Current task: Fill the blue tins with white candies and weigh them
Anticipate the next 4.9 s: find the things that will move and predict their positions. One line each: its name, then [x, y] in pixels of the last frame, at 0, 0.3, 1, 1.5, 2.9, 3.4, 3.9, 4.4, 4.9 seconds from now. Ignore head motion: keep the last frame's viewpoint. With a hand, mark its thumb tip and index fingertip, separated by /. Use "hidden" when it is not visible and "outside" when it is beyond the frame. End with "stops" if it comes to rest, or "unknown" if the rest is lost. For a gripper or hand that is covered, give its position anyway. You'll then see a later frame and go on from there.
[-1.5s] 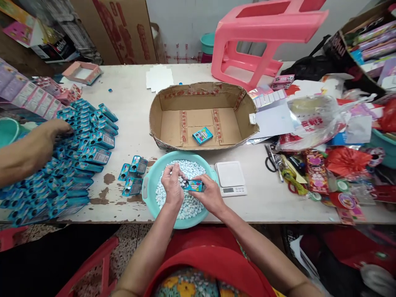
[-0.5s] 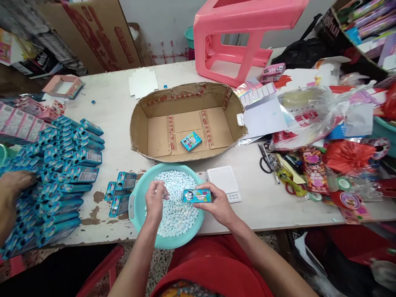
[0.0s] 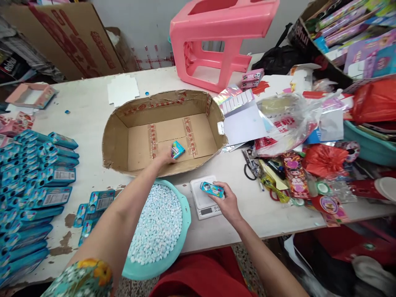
blue candy tin: [176, 150] [176, 171] [171, 228] [155, 236] [155, 232] [155, 230] [164, 229] [156, 232] [148, 239]
left hand: [177, 160]/[173, 144] [175, 180]/[174, 165] [159, 210]/[158, 212] [121, 223]/[125, 225] [125, 224]/[131, 230] [125, 213]/[133, 215] [169, 217]/[164, 218] [123, 225]/[127, 226] [113, 228]/[117, 230]
right hand: [211, 193]/[216, 183] [185, 212]/[188, 193] [165, 239]/[172, 225] [147, 245]/[149, 232] [150, 246]/[151, 234] [151, 242]/[154, 230] [158, 241]/[163, 227] [155, 240]/[154, 230] [145, 246]/[144, 236]

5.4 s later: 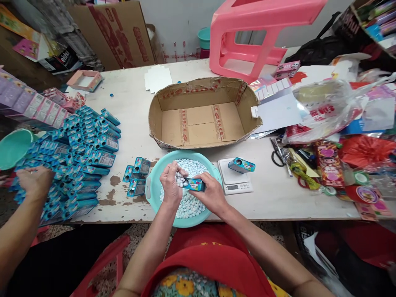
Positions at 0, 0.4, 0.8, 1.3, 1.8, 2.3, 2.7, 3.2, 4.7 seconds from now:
blue candy tin: [242, 166] [242, 166] [242, 166] [242, 166] [242, 166] [242, 166] [242, 166] [242, 166] [142, 146]
blue candy tin: [194, 185] [192, 180] [199, 187] [198, 185] [260, 193] [296, 191] [295, 191] [289, 189] [239, 169]
left hand: [176, 163]/[179, 170] [178, 160]/[179, 169] [170, 159]/[175, 167] [174, 171]/[175, 178] [225, 150]/[225, 161] [241, 138]/[242, 150] [234, 138]/[234, 150] [199, 178]/[197, 176] [148, 148]/[143, 146]
right hand: [192, 189]/[192, 180] [192, 186]/[191, 179] [195, 191]/[198, 182] [195, 191]/[199, 181] [264, 200]/[265, 189] [303, 192]/[304, 185] [302, 191]/[302, 184] [297, 190]/[297, 182] [268, 184]/[269, 180]

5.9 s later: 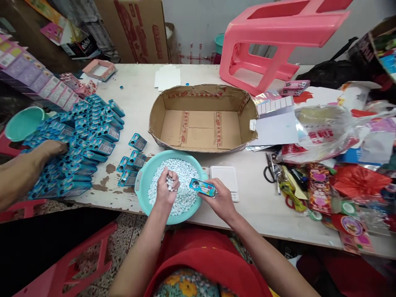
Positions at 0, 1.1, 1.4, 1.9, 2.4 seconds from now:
blue candy tin: [202, 187] [231, 180] stops
left hand: [168, 167]/[172, 177] [183, 186]/[181, 184] [182, 185]/[180, 184] [183, 185]/[183, 184] [189, 187]/[189, 183]
right hand: [200, 193]/[203, 184] [230, 187]/[237, 175] [246, 206]/[251, 195] [241, 197]/[245, 186] [228, 185]/[232, 177]

